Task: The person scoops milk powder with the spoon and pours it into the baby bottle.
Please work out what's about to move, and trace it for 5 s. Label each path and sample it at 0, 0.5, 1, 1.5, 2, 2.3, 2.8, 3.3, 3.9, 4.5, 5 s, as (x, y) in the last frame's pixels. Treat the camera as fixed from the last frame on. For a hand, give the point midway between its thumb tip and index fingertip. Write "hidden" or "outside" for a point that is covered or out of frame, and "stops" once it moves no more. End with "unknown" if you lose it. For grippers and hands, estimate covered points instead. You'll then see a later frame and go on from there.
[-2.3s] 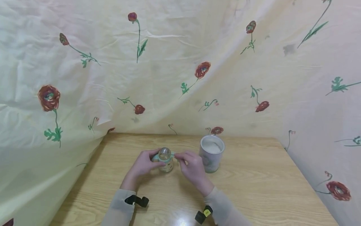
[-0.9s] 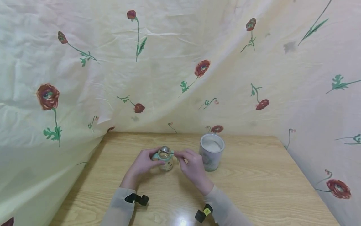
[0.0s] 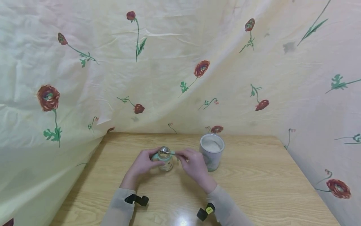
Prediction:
metal measuring spoon: (170, 153) (171, 149) (178, 144) (195, 137) (212, 136) (218, 139) (217, 141) (213, 143) (210, 145) (208, 147) (209, 148)
left hand: (170, 155) (170, 155) (170, 149) (171, 141) (185, 143) (196, 144) (207, 144) (210, 146) (215, 146) stops
right hand: (182, 155) (184, 152) (192, 146) (212, 140) (227, 137) (230, 137) (228, 140) (221, 144) (217, 147) (215, 147) (214, 147)

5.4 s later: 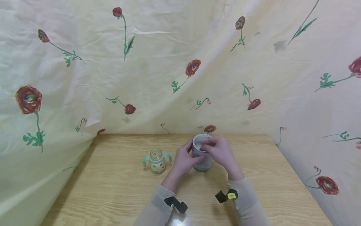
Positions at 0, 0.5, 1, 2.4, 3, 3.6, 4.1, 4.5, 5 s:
metal measuring spoon: (202, 149) (207, 149) (210, 149) (211, 145) stops
right hand: (207, 145) (219, 143) (225, 146) (228, 145) stops

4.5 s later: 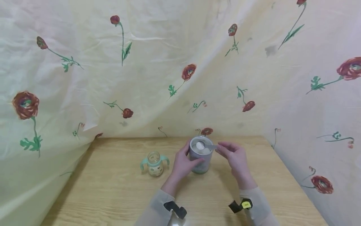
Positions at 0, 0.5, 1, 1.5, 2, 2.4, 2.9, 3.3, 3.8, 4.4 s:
metal measuring spoon: (208, 146) (208, 146) (206, 144) (203, 142) (197, 141) (190, 142) (177, 143) (167, 143) (163, 147) (162, 149)
left hand: (205, 148) (204, 147) (193, 145) (172, 141) (158, 145) (154, 150) (156, 154) (157, 156) (158, 157) (159, 159)
right hand: (224, 145) (224, 144) (222, 143) (219, 142) (214, 141) (207, 141) (194, 143) (184, 143) (179, 145) (178, 147)

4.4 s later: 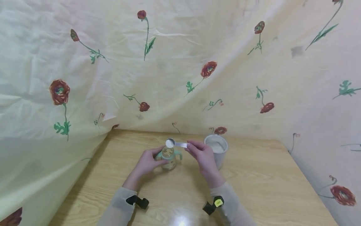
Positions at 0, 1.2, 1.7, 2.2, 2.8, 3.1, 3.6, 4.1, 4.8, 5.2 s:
metal measuring spoon: (177, 144) (177, 147) (176, 149) (174, 151) stops
right hand: (193, 143) (192, 145) (188, 148) (185, 152) (186, 151) (185, 152) stops

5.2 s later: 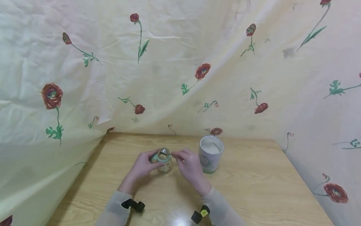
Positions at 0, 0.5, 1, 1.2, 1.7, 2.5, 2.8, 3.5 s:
metal measuring spoon: (170, 154) (172, 151) (181, 146) (187, 145) (208, 138) (215, 147) (214, 147) (212, 147)
right hand: (179, 155) (183, 151) (196, 145) (202, 144) (226, 137) (228, 143) (224, 143) (217, 143)

